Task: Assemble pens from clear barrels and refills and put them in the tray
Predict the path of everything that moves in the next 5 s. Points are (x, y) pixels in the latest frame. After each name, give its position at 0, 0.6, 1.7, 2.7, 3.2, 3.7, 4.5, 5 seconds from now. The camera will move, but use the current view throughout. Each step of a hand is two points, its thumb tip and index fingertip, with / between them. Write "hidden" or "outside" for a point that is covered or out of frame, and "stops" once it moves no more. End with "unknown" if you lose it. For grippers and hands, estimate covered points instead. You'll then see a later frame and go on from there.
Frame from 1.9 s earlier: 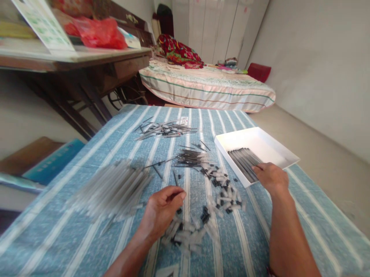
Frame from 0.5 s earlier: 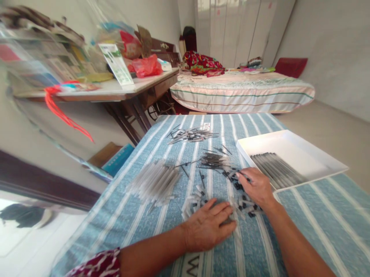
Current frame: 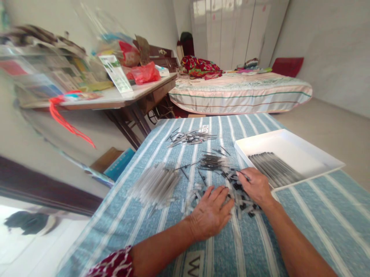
pile of clear and black pen caps: (199, 200) (199, 201) (223, 199) (214, 199) stops
thin black pen refill: (244, 176) (245, 176) (244, 175) (244, 176) (241, 177) (230, 179) (203, 175) (203, 176)
left hand: (233, 218)/(235, 203) (231, 224)/(235, 206) (225, 212)/(221, 191) (175, 183)/(176, 183) (177, 182)/(177, 184) (191, 172)/(193, 171) (191, 177)/(192, 177) (190, 177)/(191, 177)
right hand: (239, 173)/(239, 175) (240, 174)/(239, 177) (239, 172)/(238, 176) (238, 174)/(238, 177) (236, 175)/(236, 178) (226, 178)/(224, 179) (208, 175)/(209, 179) (206, 178)/(205, 182)

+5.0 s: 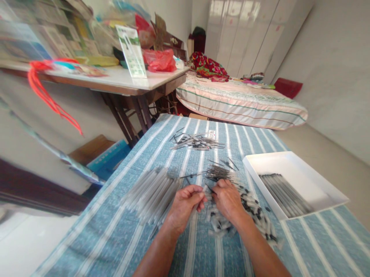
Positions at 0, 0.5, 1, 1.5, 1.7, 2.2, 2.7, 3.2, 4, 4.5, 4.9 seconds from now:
thin black pen refill: (212, 190) (224, 189) (226, 185) (226, 180) (225, 180) (231, 179) (216, 188) (216, 192) (216, 195) hidden hidden
clear pen barrel: (201, 193) (202, 194) (206, 199) (207, 201) (207, 200) (205, 195) (207, 196) (211, 200) (212, 202) (215, 205) (216, 208)
left hand: (205, 194)/(204, 193) (207, 195)/(206, 194) (211, 201)/(210, 199) (213, 204)/(212, 203) (212, 203)/(211, 202) (207, 198)/(207, 195) (208, 199)/(208, 197) (212, 202)/(213, 202) (213, 203)/(214, 204) (217, 209)/(216, 207) (219, 213)/(217, 212)
right hand: (215, 193)/(214, 197) (226, 191)/(223, 192) (232, 184)/(232, 190) (227, 187)/(229, 191) (225, 187)/(228, 190) (230, 188)/(223, 183) (219, 190)/(217, 194) (220, 192)/(219, 190) (218, 196)/(218, 194) (221, 202)/(218, 200) (221, 205)/(223, 210)

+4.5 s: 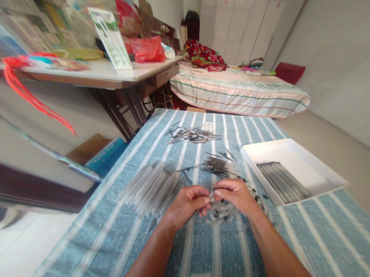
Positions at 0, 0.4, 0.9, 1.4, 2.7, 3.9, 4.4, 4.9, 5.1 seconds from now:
clear pen barrel: (210, 196) (211, 199) (211, 199) (212, 198) (211, 196) (211, 197) (210, 197) (197, 186) (197, 181)
left hand: (211, 200)/(211, 198) (214, 204)/(212, 203) (213, 205)/(212, 203) (213, 205)/(212, 204) (213, 202)/(211, 201) (214, 204)/(211, 202) (212, 200)/(210, 202) (200, 185)/(198, 189) (200, 184)/(197, 190)
right hand: (215, 193)/(213, 191) (216, 196)/(218, 201) (215, 195)/(216, 199) (214, 191)/(222, 204) (214, 190)/(222, 201) (213, 191)/(220, 200) (216, 186)/(223, 197) (214, 200)/(216, 205) (216, 200)/(216, 200)

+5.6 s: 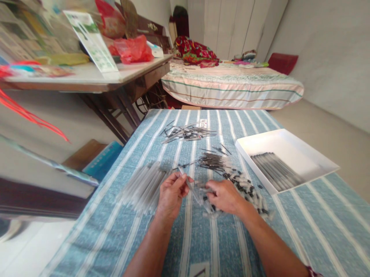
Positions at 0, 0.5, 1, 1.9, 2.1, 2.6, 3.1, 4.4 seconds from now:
clear pen barrel: (188, 185) (185, 181) (186, 181) (188, 183) (188, 183) (188, 183) (188, 180) (271, 170)
clear pen cap with black end: (207, 191) (204, 192) (204, 192) (204, 187) (203, 187) (203, 187) (202, 185) hidden
left hand: (188, 175)/(185, 179) (180, 174)/(179, 172) (181, 174)/(180, 173) (186, 177)/(184, 181) (187, 177)/(185, 181) (189, 178)/(186, 182) (190, 176)/(187, 179) (202, 182)/(201, 183)
right hand: (210, 192)/(208, 193) (208, 195)/(208, 195) (208, 197)/(208, 198) (206, 192)/(204, 193) (206, 191)/(204, 192) (206, 190)/(205, 193) (202, 189)/(205, 193) (271, 175)/(269, 178)

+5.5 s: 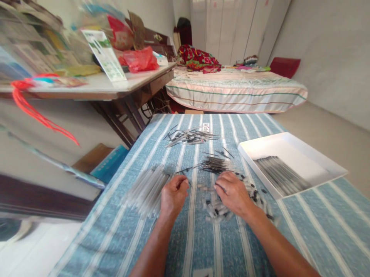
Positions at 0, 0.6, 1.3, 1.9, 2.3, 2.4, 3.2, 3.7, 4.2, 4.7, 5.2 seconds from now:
clear pen barrel: hidden hidden hidden (180, 194) (172, 196) (173, 196) (191, 187) (201, 190) (200, 193) (190, 194) (191, 190)
thin black pen refill: (186, 177) (186, 177) (186, 177) (186, 177) (180, 177) (182, 177) (203, 189) (211, 176) (211, 175) hidden hidden
left hand: (188, 181)/(189, 180) (181, 190)/(182, 192) (185, 192)/(186, 196) (183, 179)/(182, 180) (171, 176)/(171, 175) (172, 176)/(173, 176) (194, 185)/(195, 187) (203, 193)/(204, 197) (204, 194)/(205, 197) (190, 187)/(192, 185) (190, 185)/(191, 184)
right hand: (217, 185)/(216, 190) (213, 191)/(212, 195) (212, 191)/(211, 195) (206, 190)/(206, 194) (187, 181)/(188, 182) (189, 182)/(189, 182) (207, 196)/(209, 197) (214, 176)/(215, 175) (206, 188)/(206, 189) (207, 188)/(206, 190) (209, 193)/(208, 197)

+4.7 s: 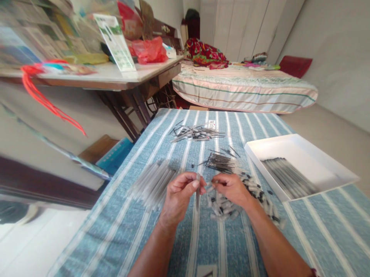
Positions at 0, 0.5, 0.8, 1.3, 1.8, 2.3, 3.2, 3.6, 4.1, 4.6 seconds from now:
clear pen barrel: (198, 190) (199, 186) (206, 184) (211, 187) (212, 190) (210, 188) stops
clear pen cap with black end: hidden hidden hidden hidden hidden hidden (224, 183) (220, 182) (216, 183) (214, 183)
left hand: (198, 183)/(200, 181) (198, 181)/(199, 180) (203, 184)/(205, 181) (211, 191)/(213, 190) (212, 194)/(214, 197) (210, 191)/(212, 193) (212, 193)/(213, 196) (212, 193)/(213, 195) (211, 191)/(213, 193) (210, 188)/(212, 196)
right hand: (213, 184)/(211, 187) (214, 190)/(213, 193) (217, 185)/(217, 187) (222, 183)/(220, 183) (221, 186)/(220, 188) (218, 184)/(219, 189) (223, 183)/(223, 181) (221, 181)/(219, 180) (219, 182)/(216, 182) (217, 183)/(214, 182)

